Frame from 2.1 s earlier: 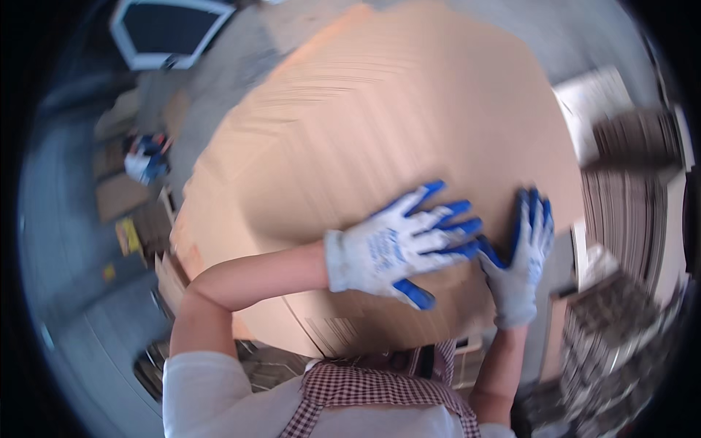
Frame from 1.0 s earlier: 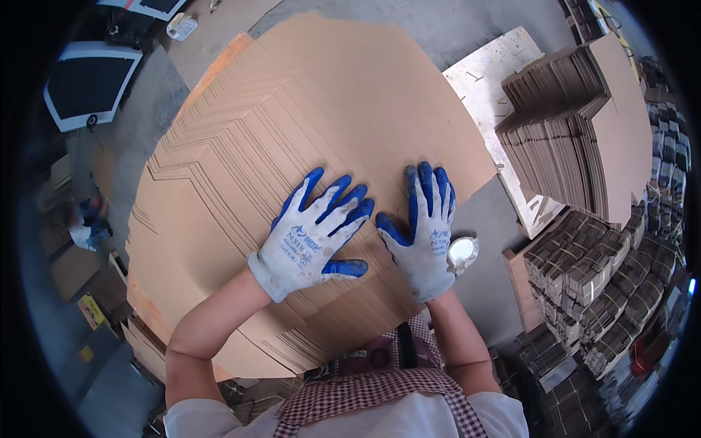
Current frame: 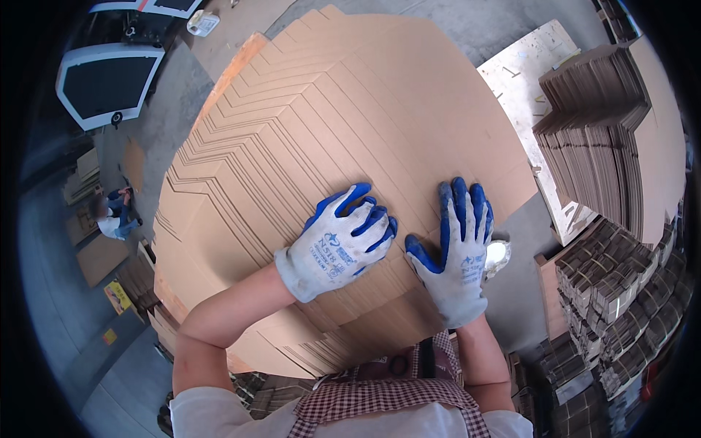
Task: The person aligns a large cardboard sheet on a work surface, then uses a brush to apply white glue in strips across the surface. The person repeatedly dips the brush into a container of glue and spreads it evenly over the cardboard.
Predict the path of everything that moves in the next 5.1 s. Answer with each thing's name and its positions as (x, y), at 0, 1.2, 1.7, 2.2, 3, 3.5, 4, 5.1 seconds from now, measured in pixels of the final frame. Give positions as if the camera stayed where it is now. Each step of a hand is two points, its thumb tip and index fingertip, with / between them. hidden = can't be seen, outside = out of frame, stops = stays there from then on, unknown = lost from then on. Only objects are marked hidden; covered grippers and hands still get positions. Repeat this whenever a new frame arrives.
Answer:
stack of brown cardboard sheets: (345, 170) (353, 168) (366, 171) (353, 183) (329, 193) (338, 196) (344, 211) (333, 202)
left hand: (372, 251)/(386, 234) (374, 235)/(392, 221) (365, 239)/(371, 213) (318, 268)/(315, 240) (359, 305)/(375, 233) unknown

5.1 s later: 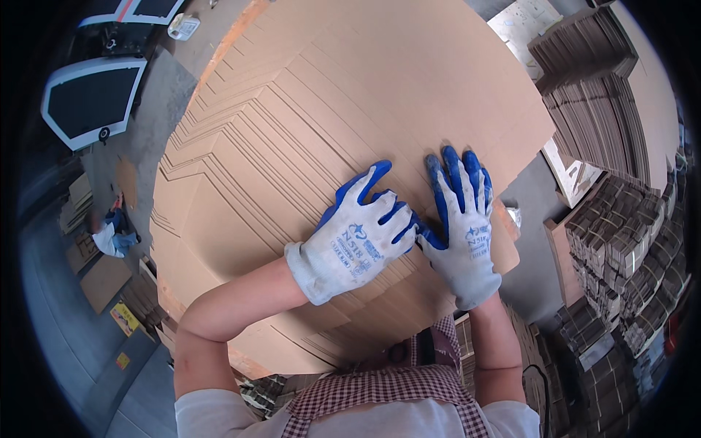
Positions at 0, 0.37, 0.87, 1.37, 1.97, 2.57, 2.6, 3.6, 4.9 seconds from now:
stack of brown cardboard sheets: (353, 153) (345, 147) (350, 147) (353, 151) (341, 150) (348, 160) (347, 160) (350, 162) (335, 162)
left hand: (387, 238)/(395, 231) (388, 240)/(394, 235) (392, 240)/(400, 228) (387, 239)/(393, 234) (387, 236)/(397, 231) (389, 302)/(400, 221) (391, 300)/(401, 220) (374, 307)/(371, 242) (357, 261)/(368, 247)
right hand: (419, 218)/(431, 158) (420, 221)/(431, 158) (419, 221)/(431, 158) (417, 222)/(432, 157) (417, 221)/(433, 156) (418, 217)/(434, 154) (419, 218)/(434, 155) (412, 218)/(430, 158) (387, 231)/(394, 177)

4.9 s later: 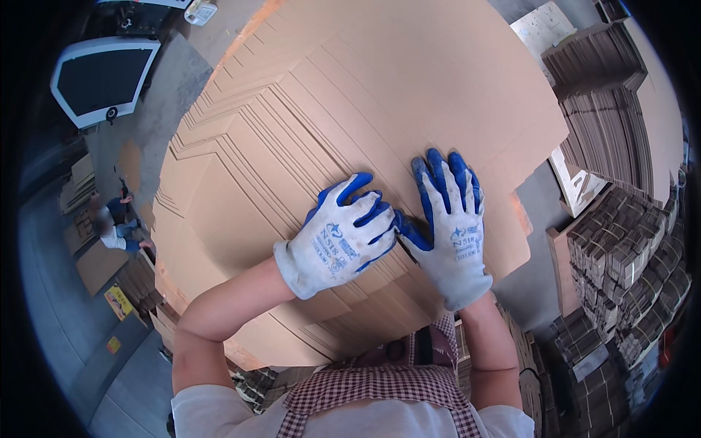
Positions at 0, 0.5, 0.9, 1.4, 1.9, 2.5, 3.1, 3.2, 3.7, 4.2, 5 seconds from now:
stack of brown cardboard sheets: (359, 145) (359, 145) (356, 146) (350, 142) (353, 149) (357, 150) (348, 141) (347, 142) (350, 147) (355, 163) (340, 173)
left hand: (373, 246)/(386, 233) (373, 243)/(386, 228) (373, 241)/(388, 228) (369, 238)/(386, 231) (362, 241)/(378, 234) (357, 245)/(375, 235) (378, 237)/(401, 214) (379, 240)/(399, 211) (368, 269)/(384, 224) (366, 296)/(371, 231) (355, 320)/(371, 237)

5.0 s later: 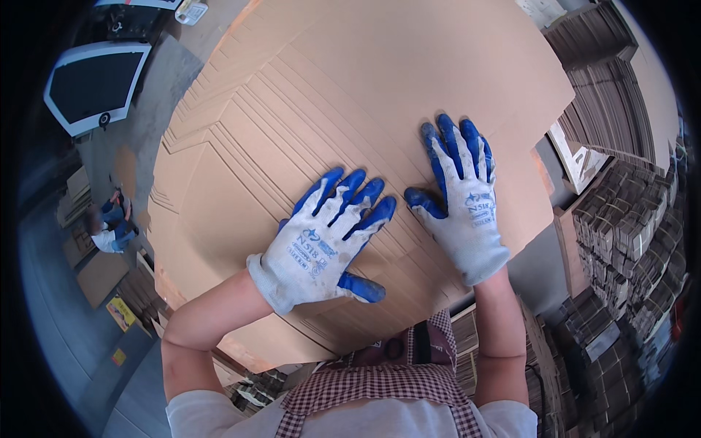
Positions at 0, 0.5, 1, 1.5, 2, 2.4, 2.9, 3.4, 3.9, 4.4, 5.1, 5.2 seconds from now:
stack of brown cardboard sheets: (359, 134) (368, 139) (363, 138) (368, 135) (369, 133) (366, 132) (362, 129) (362, 132) (355, 133) (349, 142) stops
left hand: (384, 298)/(396, 201) (383, 287)/(391, 193) (369, 293)/(387, 209) (366, 300)/(383, 210) (384, 283)/(396, 192) unknown
right hand: (416, 190)/(429, 127) (403, 203)/(425, 127) (402, 202)/(427, 126) unknown

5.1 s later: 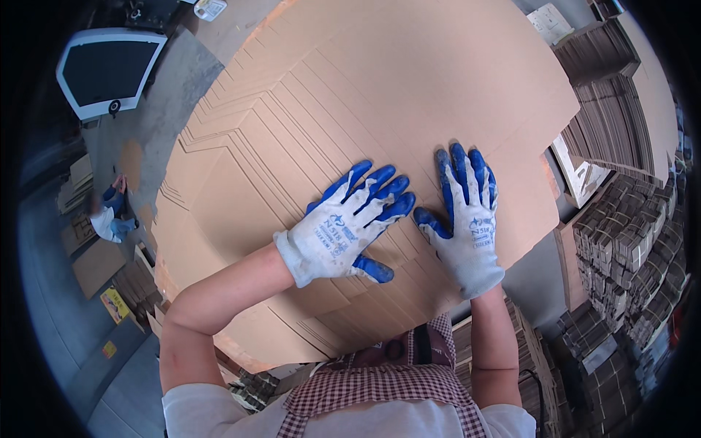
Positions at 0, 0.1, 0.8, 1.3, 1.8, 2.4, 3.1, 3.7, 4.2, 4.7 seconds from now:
stack of brown cardboard sheets: (365, 140) (365, 141) (360, 146) (359, 148) (368, 158) (367, 158) (353, 154) (353, 154) (345, 148) (343, 151)
left hand: (390, 278)/(412, 196) (389, 280)/(410, 198) (383, 286)/(399, 207) (381, 288)/(396, 211) (358, 295)/(366, 229) (372, 286)/(378, 231) (378, 277)/(387, 228) (370, 284)/(379, 236) (378, 288)/(394, 220) (372, 290)/(391, 223)
right hand: (423, 214)/(442, 153) (424, 214)/(443, 153) (413, 219)/(434, 154) (414, 218)/(435, 155) (387, 229)/(408, 167) (393, 228)/(408, 167) (397, 228)/(411, 163) (396, 228)/(413, 165) (402, 231)/(412, 167) (403, 231)/(412, 165)

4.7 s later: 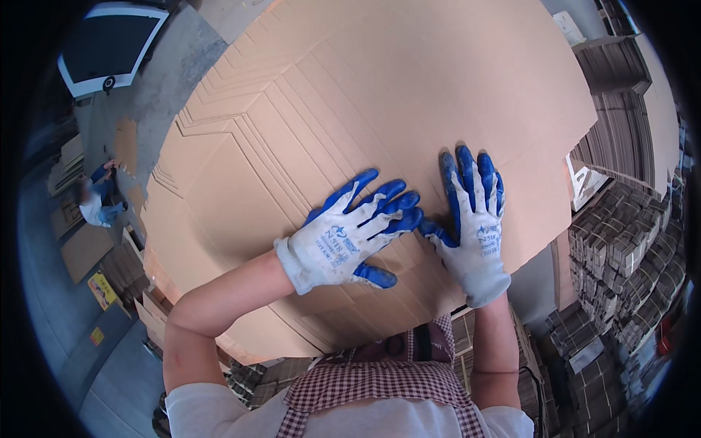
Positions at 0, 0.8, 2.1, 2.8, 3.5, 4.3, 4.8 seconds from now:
stack of brown cardboard sheets: (370, 134) (380, 149) (358, 157) (357, 167) (346, 171) (354, 179) (358, 196)
left hand: (394, 284)/(417, 214) (371, 280)/(368, 229) (374, 289)/(393, 213) (358, 295)/(372, 232) (355, 297)/(372, 231) (353, 297)/(368, 232) (329, 260)/(340, 202)
right hand: (425, 223)/(445, 155) (398, 234)/(414, 174) (415, 221)/(416, 170) (389, 234)/(402, 177) (393, 231)/(402, 179) unknown

